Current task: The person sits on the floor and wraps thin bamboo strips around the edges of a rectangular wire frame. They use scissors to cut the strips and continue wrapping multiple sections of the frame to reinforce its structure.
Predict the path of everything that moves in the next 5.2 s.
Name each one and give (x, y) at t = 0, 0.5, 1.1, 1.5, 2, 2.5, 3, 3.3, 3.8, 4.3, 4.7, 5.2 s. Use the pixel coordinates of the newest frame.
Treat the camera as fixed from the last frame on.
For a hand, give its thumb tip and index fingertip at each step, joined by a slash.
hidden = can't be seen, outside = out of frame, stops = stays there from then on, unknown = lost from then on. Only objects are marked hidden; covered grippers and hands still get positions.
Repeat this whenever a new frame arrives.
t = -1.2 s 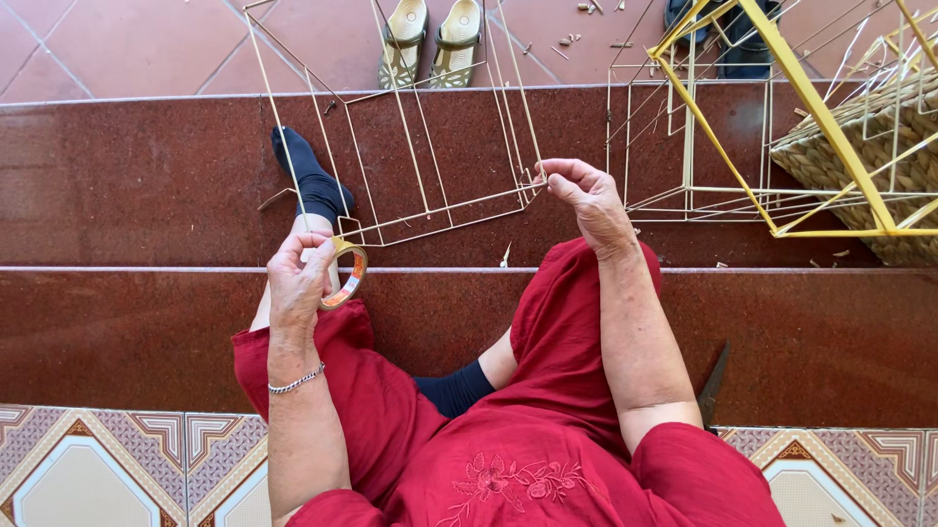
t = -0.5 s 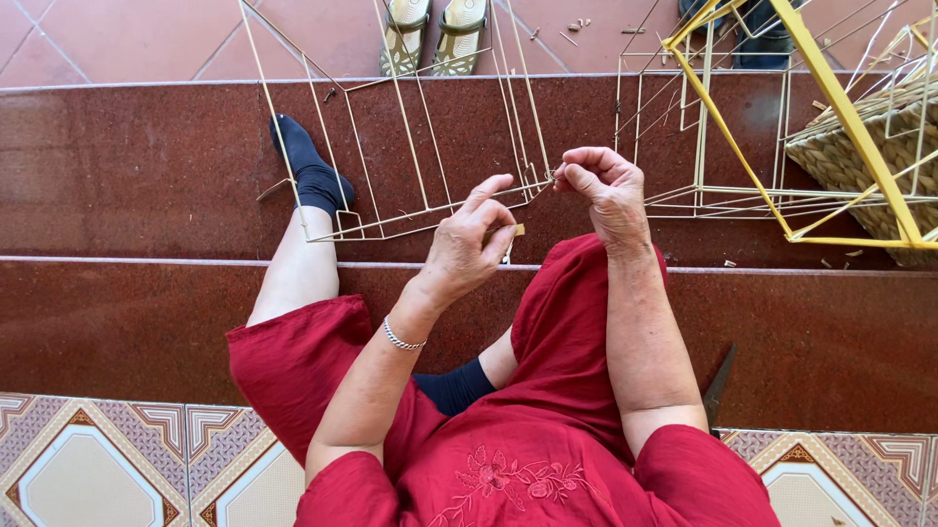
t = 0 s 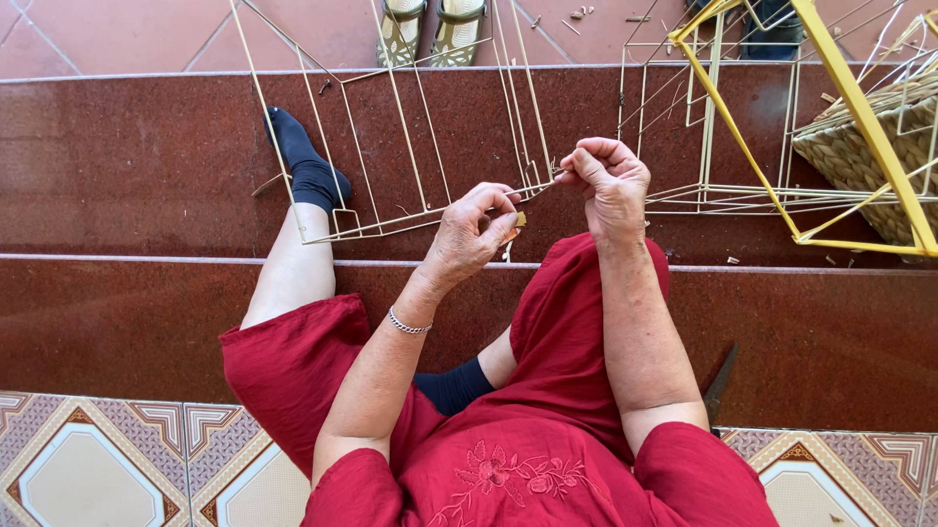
thin bamboo stick frame: (399, 110) (395, 110) (389, 108) (379, 107) (395, 112) (395, 112) (400, 105) (401, 105) (421, 106) (424, 124) (419, 124) (426, 117)
roll of yellow tape: (509, 233) (508, 227) (501, 230) (498, 233) (506, 234) (513, 234) (468, 221) (468, 214) (405, 235) (344, 254) (320, 254) (300, 264)
left hand: (516, 217)/(510, 216) (513, 207)/(509, 206) (508, 204)/(507, 203) (506, 209)/(504, 208) (513, 229)/(512, 224) (524, 265)/(513, 221) (482, 214)/(485, 208) (483, 202)/(482, 202) (418, 222)/(420, 229) (336, 247)/(334, 251) (347, 244)/(326, 251) (357, 232)/(352, 228)
right hand: (578, 151)/(581, 144) (576, 135)/(587, 133) (613, 95)/(620, 87) (607, 35)/(598, 23) (529, 234)/(529, 218) (561, 202)/(558, 202) (567, 168)/(565, 170) (569, 161)/(568, 162) (593, 143)/(595, 145) (593, 143)/(595, 146) (595, 142)/(597, 146) (598, 139)/(609, 131)

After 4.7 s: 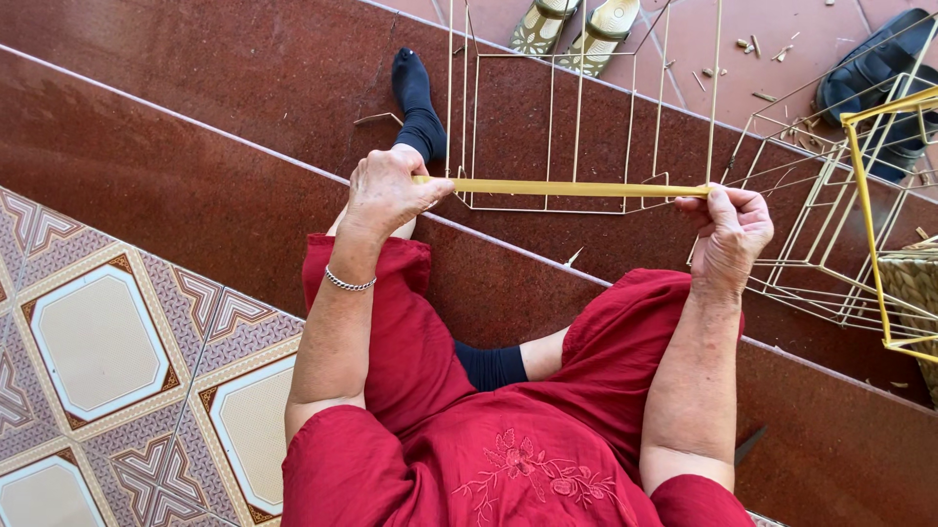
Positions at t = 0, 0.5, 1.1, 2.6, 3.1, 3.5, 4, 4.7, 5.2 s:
thin bamboo stick frame: (575, 102) (585, 99) (575, 101) (604, 108) (609, 106) (601, 103) (598, 97) (592, 89) (590, 92)
roll of yellow tape: (418, 187) (400, 188) (394, 192) (476, 230) (482, 229) stops
left hand: (448, 188)/(423, 187) (463, 180)/(462, 175) (466, 187)/(462, 177) (487, 213)/(490, 217) (499, 214)/(500, 215) (497, 213)/(499, 213) (496, 203)/(492, 204) (494, 209)/(495, 207) (492, 213)/(495, 203)
right hand: (721, 186)/(721, 191) (723, 185)/(736, 182) (607, 188)/(606, 178) (615, 199)/(599, 198) (544, 230)/(551, 231) (502, 212)/(502, 209) (501, 206)/(503, 205) (503, 202)/(508, 202) (503, 194)/(509, 198)

